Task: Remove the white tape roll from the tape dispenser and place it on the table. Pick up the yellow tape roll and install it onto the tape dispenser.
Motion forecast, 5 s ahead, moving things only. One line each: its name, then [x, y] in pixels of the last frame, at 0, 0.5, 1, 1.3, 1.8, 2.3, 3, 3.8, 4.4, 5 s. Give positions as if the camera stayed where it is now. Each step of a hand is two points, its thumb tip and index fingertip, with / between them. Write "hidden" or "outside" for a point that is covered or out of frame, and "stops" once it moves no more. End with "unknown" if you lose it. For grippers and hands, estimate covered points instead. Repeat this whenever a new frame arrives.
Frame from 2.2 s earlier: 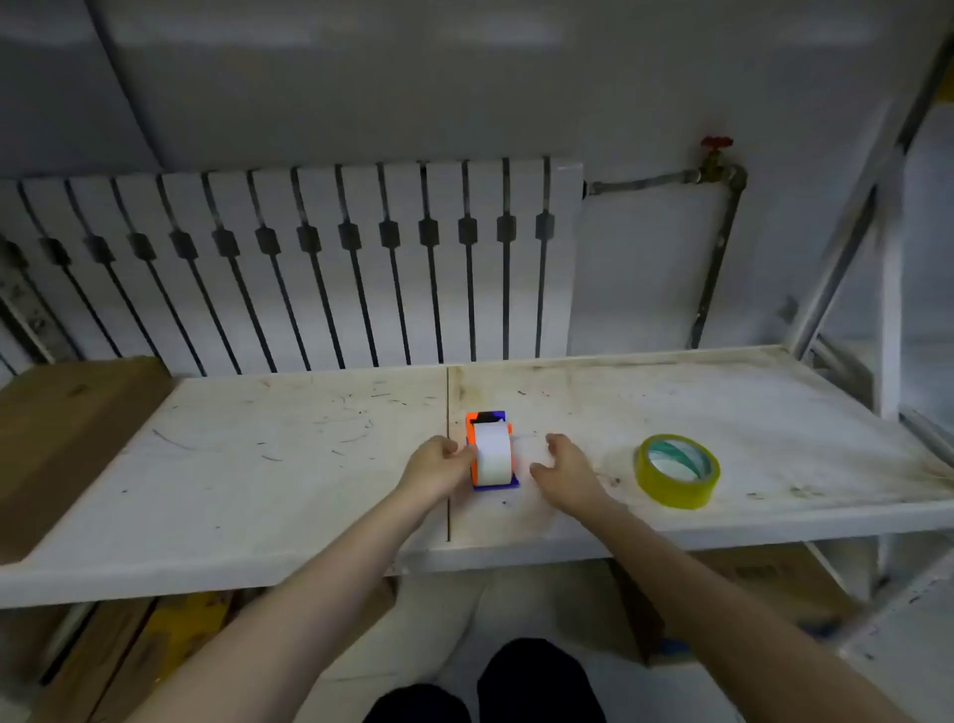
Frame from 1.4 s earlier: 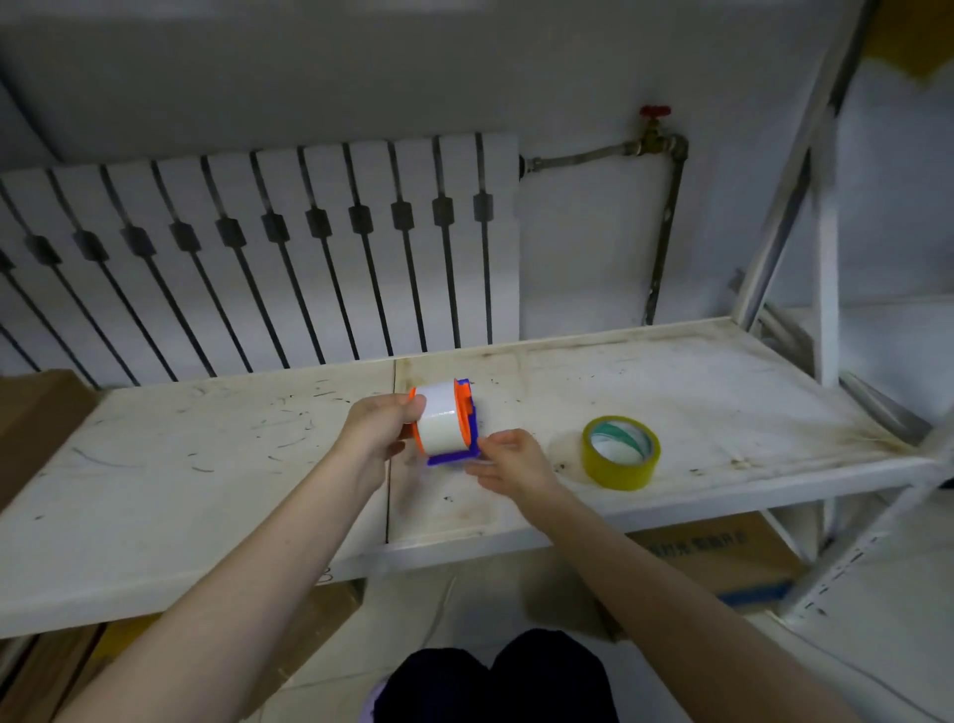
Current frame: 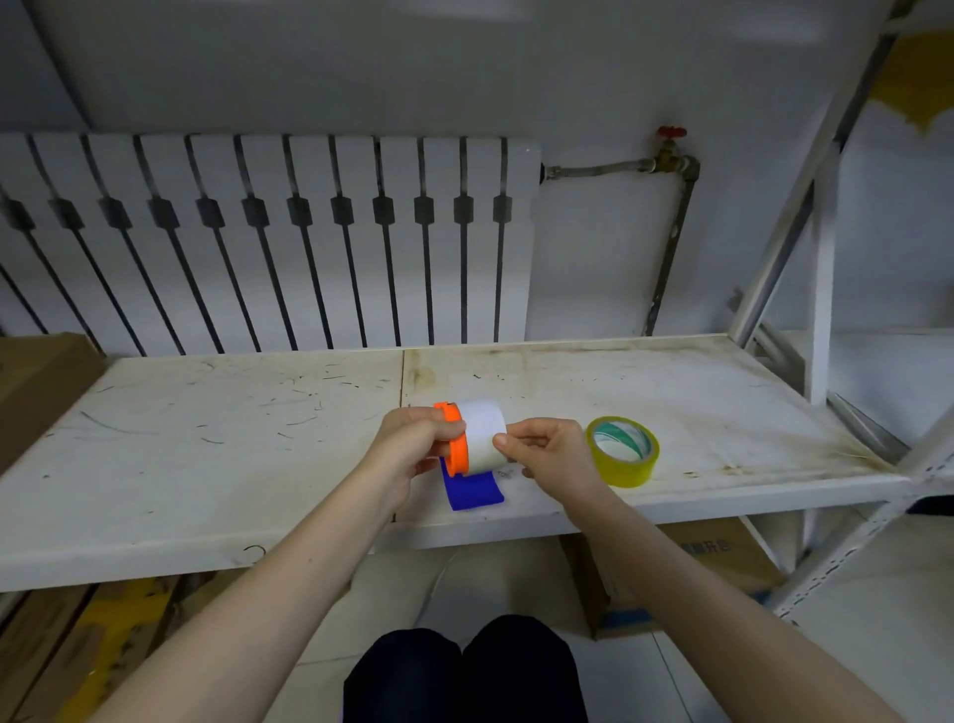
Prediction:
orange and blue tape dispenser: [467, 453] [501, 447] [503, 430] [476, 437] [506, 446] [519, 449] [515, 452] [468, 389] [448, 366] [463, 386]
white tape roll: [481, 435] [509, 423] [515, 419] [563, 405] [626, 395] [757, 429] [763, 434] stops
yellow tape roll: [622, 450] [622, 450] [622, 450] [622, 450] [622, 450] [622, 450] [622, 447] [540, 391] [507, 389] [517, 408]
left hand: [465, 427]/[458, 418] [480, 407]/[486, 411] [482, 406]/[490, 413] [456, 402]/[462, 407] [499, 408]/[501, 413] [511, 412]/[509, 415] [499, 434]/[502, 428] [464, 404]/[458, 385] [466, 412]/[468, 392] [463, 419]/[467, 414]
right hand: [497, 434]/[500, 429] [523, 419]/[531, 424] [528, 422]/[530, 430] [570, 411]/[568, 422] [646, 400]/[640, 392] [734, 445]/[743, 441] [602, 463]/[610, 456] [553, 391]/[541, 387] [512, 395]/[501, 391] [528, 403]/[516, 406]

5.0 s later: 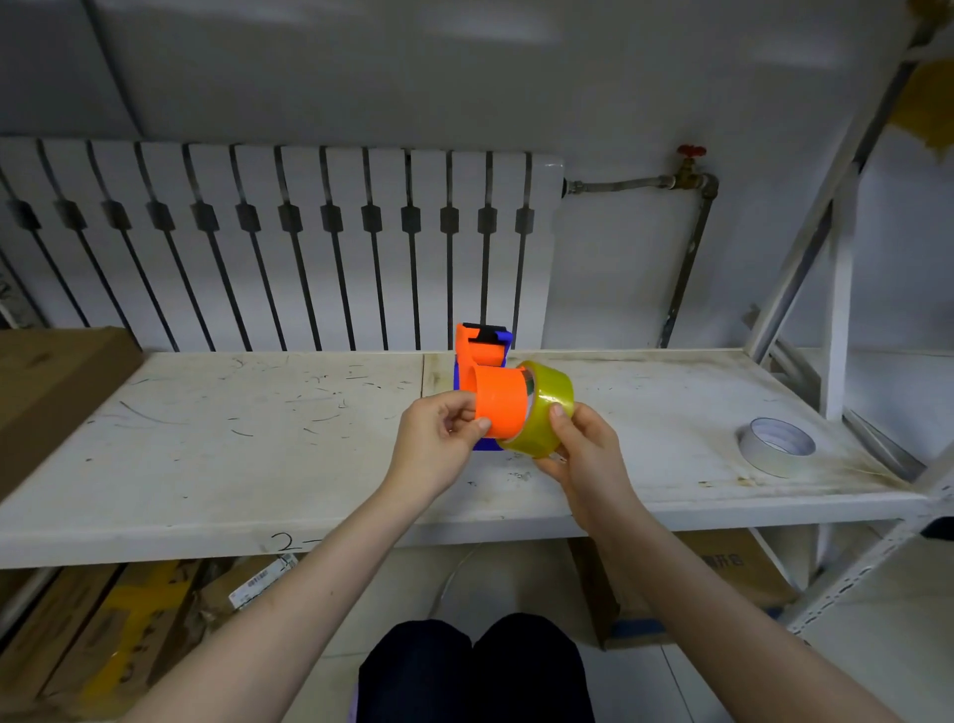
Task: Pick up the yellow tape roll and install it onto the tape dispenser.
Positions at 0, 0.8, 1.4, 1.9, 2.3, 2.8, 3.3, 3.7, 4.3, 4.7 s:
orange and blue tape dispenser: [489, 386] [498, 410] [493, 444] [499, 416] [503, 410] [496, 455] [482, 459] [477, 458] [492, 458] [492, 459]
yellow tape roll: [540, 408] [538, 427] [516, 435] [496, 413] [499, 421] [491, 466] [478, 470] [482, 474] [481, 480] [481, 489]
left hand: [488, 418]/[492, 413] [483, 421]/[486, 413] [493, 405]/[509, 421] [492, 413]/[499, 402] [493, 430]/[500, 412] [482, 483]/[493, 467] [470, 487]/[479, 480] [475, 447]/[491, 450] [476, 461]/[486, 462] [472, 469]/[475, 470]
right hand: [550, 404]/[539, 407] [542, 413]/[534, 425] [520, 429]/[509, 414] [532, 429]/[545, 391] [537, 446]/[505, 460] [510, 497]/[502, 511] [478, 483]/[495, 438] [487, 500]/[497, 458] [478, 512]/[500, 445] [477, 531]/[496, 456]

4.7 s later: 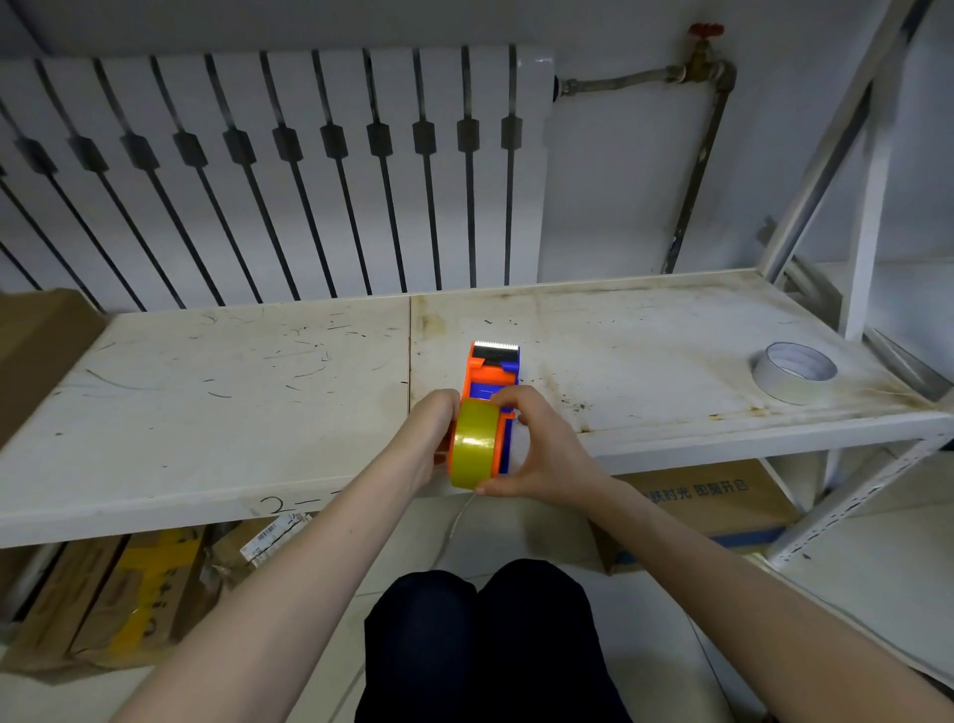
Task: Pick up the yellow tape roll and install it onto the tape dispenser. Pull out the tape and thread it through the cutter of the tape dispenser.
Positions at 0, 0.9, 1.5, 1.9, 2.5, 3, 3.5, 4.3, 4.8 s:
orange and blue tape dispenser: [486, 408] [479, 409] [485, 407] [493, 422] [507, 448] [503, 449] [501, 451] [509, 434] [516, 436]
yellow tape roll: [474, 443] [473, 448] [474, 443] [476, 441] [485, 443] [483, 430] [479, 430] [476, 426] [490, 425]
left hand: [464, 420]/[468, 421] [472, 412]/[486, 411] [466, 433]/[473, 419] [482, 465]/[486, 432] [483, 454]/[496, 428] [511, 437]/[490, 407] [509, 432]/[488, 417] [488, 439]/[471, 384] [509, 409]/[487, 382]
right hand: [474, 485]/[491, 404] [474, 497]/[480, 412] [472, 489]/[485, 407] [491, 410]/[494, 385] [504, 385]/[513, 402] [513, 380]/[504, 389] [478, 368]/[473, 388] [532, 360]/[538, 355] [541, 373]/[539, 367]

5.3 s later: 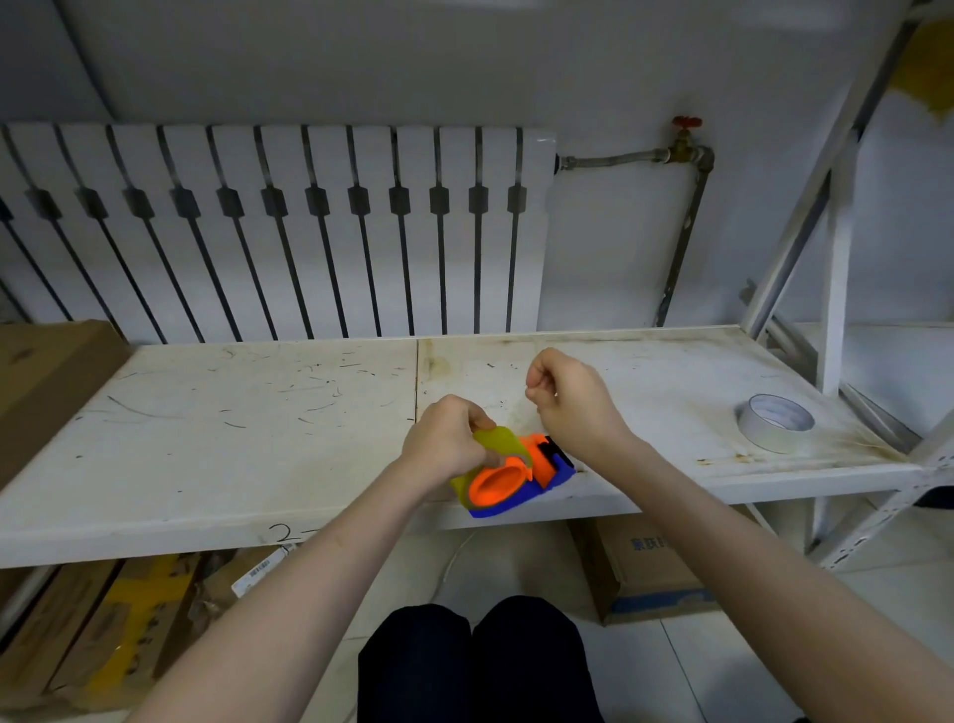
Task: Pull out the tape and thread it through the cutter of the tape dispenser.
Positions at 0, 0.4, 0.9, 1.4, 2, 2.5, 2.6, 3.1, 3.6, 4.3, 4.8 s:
orange and blue tape dispenser: [516, 474] [511, 478] [513, 474] [496, 463] [482, 474] [492, 474] [496, 474] [501, 474] [499, 478] [501, 478] [506, 469]
yellow tape roll: [490, 465] [490, 465] [488, 465] [469, 455] [457, 461] [434, 450] stops
left hand: [514, 462]/[490, 427] [512, 460]/[494, 438] [522, 458]/[491, 428] [487, 453]/[469, 415] [497, 455]/[477, 417] [492, 454]/[517, 435] [499, 454]/[521, 444] [509, 468]/[512, 460] [505, 463]/[511, 457] [505, 470]/[511, 465] [507, 473]/[502, 452]
right hand: [542, 384]/[530, 386] [514, 384]/[497, 387] [542, 341]/[538, 339] [593, 397]/[597, 390] [567, 399]/[567, 395] [566, 442]/[583, 431] [565, 448]/[581, 437] [557, 454]/[572, 445] [553, 455]/[567, 444] [559, 448]/[572, 435] [553, 433]/[566, 430]

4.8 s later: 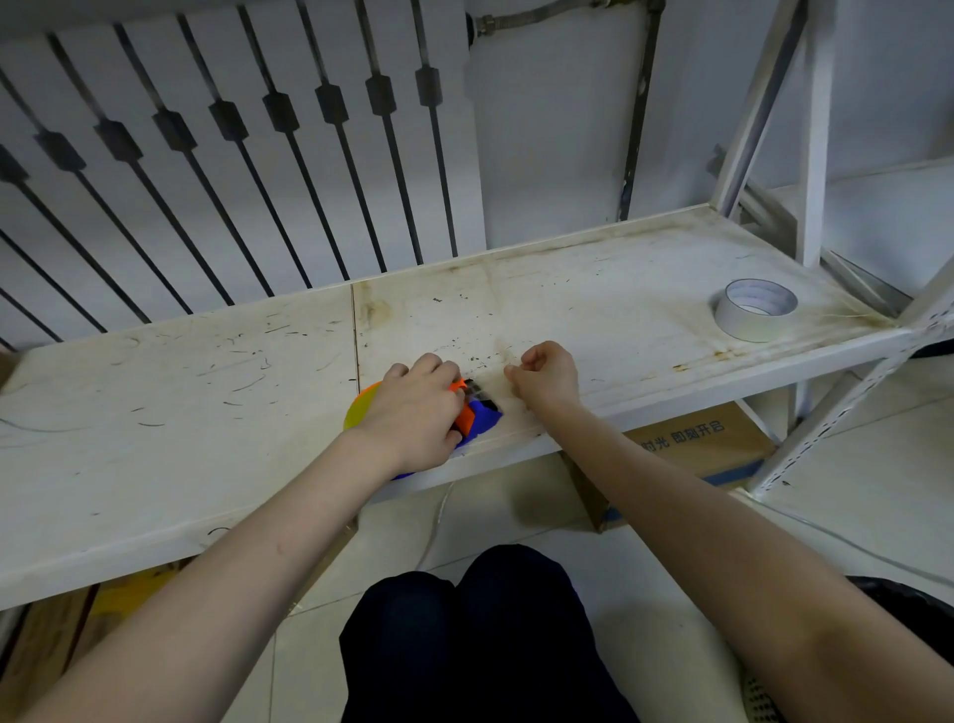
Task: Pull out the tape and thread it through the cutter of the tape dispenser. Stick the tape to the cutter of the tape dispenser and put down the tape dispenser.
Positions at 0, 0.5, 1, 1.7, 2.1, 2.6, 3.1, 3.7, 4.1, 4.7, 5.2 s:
orange and blue tape dispenser: [459, 420] [460, 414] [467, 412] [451, 424] [460, 396] [454, 379] [453, 375] [459, 377] [456, 380] stops
yellow tape roll: [368, 414] [372, 416] [375, 414] [390, 413] [394, 409] hidden hidden hidden hidden hidden hidden
left hand: [460, 426]/[454, 401] [446, 411]/[447, 404] [457, 413]/[458, 388] [498, 411]/[473, 387] [499, 400]/[477, 349] [492, 384]/[457, 341] [493, 383]/[457, 337] [497, 385]/[463, 336] [499, 379]/[462, 338] [497, 387]/[467, 335] [487, 387]/[459, 337]
right hand: [511, 367]/[524, 362] [497, 352]/[498, 340] [506, 356]/[515, 350] [520, 352]/[535, 344] [534, 326]/[548, 318] [500, 312]/[488, 301] [513, 308]/[518, 304] [521, 297]/[519, 289] [499, 290]/[472, 291] [526, 310]/[532, 307] [511, 320]/[526, 315]

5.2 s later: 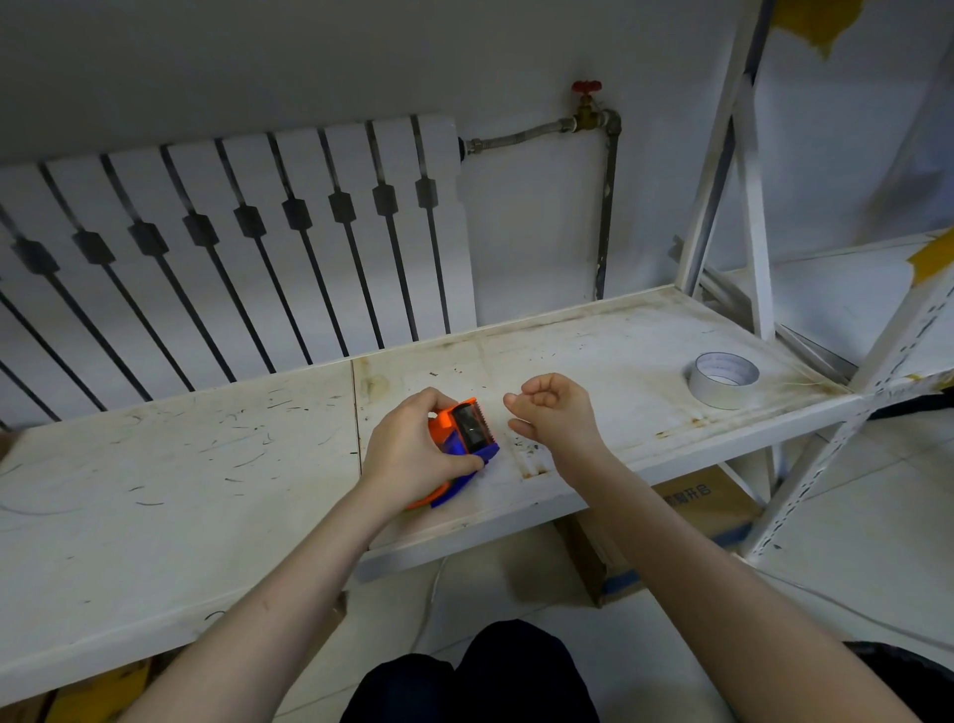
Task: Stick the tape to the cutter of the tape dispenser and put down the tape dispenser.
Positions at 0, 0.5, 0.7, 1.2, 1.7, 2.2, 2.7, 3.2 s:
orange and blue tape dispenser: [455, 452] [452, 452] [448, 452] [443, 452] [421, 447] [404, 435] [437, 420] [631, 363]
yellow tape roll: hidden hidden hidden [408, 487] [401, 484] [396, 472] [454, 451] [636, 386]
left hand: [488, 459]/[461, 412] [484, 459]/[459, 410] [481, 452]/[453, 405] [474, 452]/[447, 405] [454, 442]/[421, 398] [414, 397]/[376, 391] [406, 372]/[402, 397] [485, 405]/[483, 403]
right hand: [507, 396]/[520, 390] [484, 413]/[497, 408] [480, 414]/[490, 412] [463, 425]/[451, 427] [475, 390]/[454, 388] [431, 447]/[430, 434] [428, 495]/[475, 389] [602, 404]/[667, 352]

